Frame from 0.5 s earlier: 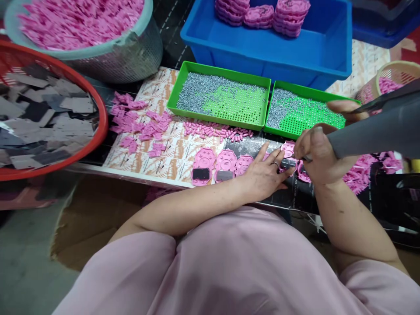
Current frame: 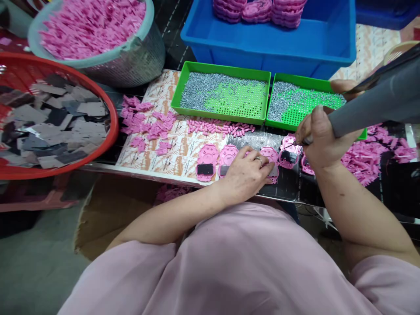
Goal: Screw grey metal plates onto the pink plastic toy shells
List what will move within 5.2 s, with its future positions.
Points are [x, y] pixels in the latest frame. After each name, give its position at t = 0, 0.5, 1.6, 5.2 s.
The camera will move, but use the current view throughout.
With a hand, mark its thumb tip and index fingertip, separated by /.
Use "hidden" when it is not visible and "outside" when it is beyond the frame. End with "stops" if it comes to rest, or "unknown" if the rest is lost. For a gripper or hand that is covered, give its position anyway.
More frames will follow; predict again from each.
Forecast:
grey electric screwdriver: hidden [404, 72] [367, 36] hidden
left hand: [272, 178]/[271, 167] [273, 163]/[269, 155] [271, 160]/[267, 158] [274, 163]/[269, 161]

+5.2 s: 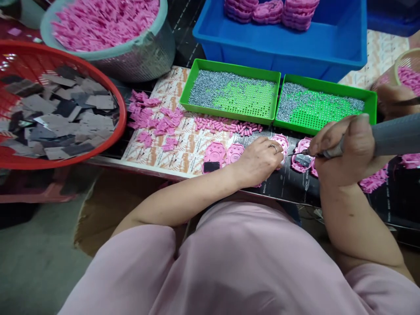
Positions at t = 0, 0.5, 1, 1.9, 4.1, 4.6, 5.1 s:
grey electric screwdriver: hidden hidden [399, 132] [402, 130] hidden [393, 50] [375, 135]
left hand: [281, 163]/[276, 161] [279, 160]/[274, 163] [276, 158]/[272, 162] [277, 160]/[272, 162] [276, 164]/[277, 164] [275, 160]/[279, 155] [282, 155]/[279, 152]

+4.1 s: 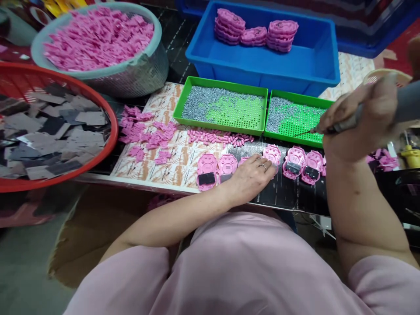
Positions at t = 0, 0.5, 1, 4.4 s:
grey electric screwdriver: hidden [356, 77] [344, 151] [373, 157]
left hand: [269, 173]/[270, 172] [267, 169]/[271, 164] [273, 165]/[271, 162] [264, 169]/[264, 166]

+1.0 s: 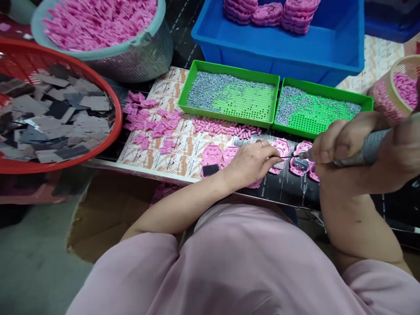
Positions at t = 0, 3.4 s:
grey electric screwdriver: [373, 148] [401, 156]
left hand: [280, 159]/[278, 156] [270, 163]/[270, 160]
right hand: outside/[356, 163] [357, 142]/[382, 119]

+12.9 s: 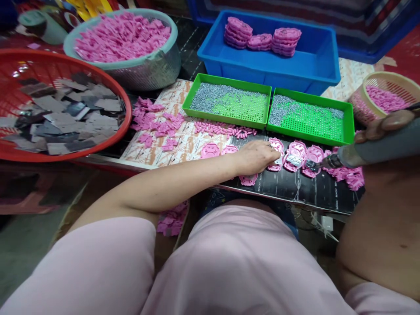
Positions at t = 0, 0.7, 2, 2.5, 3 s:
grey electric screwdriver: hidden [341, 138] hidden [352, 139] [339, 131]
left hand: [270, 160]/[268, 160] [270, 158]/[273, 160] [275, 167]/[275, 166] [273, 170]/[271, 164] [275, 173]/[282, 165]

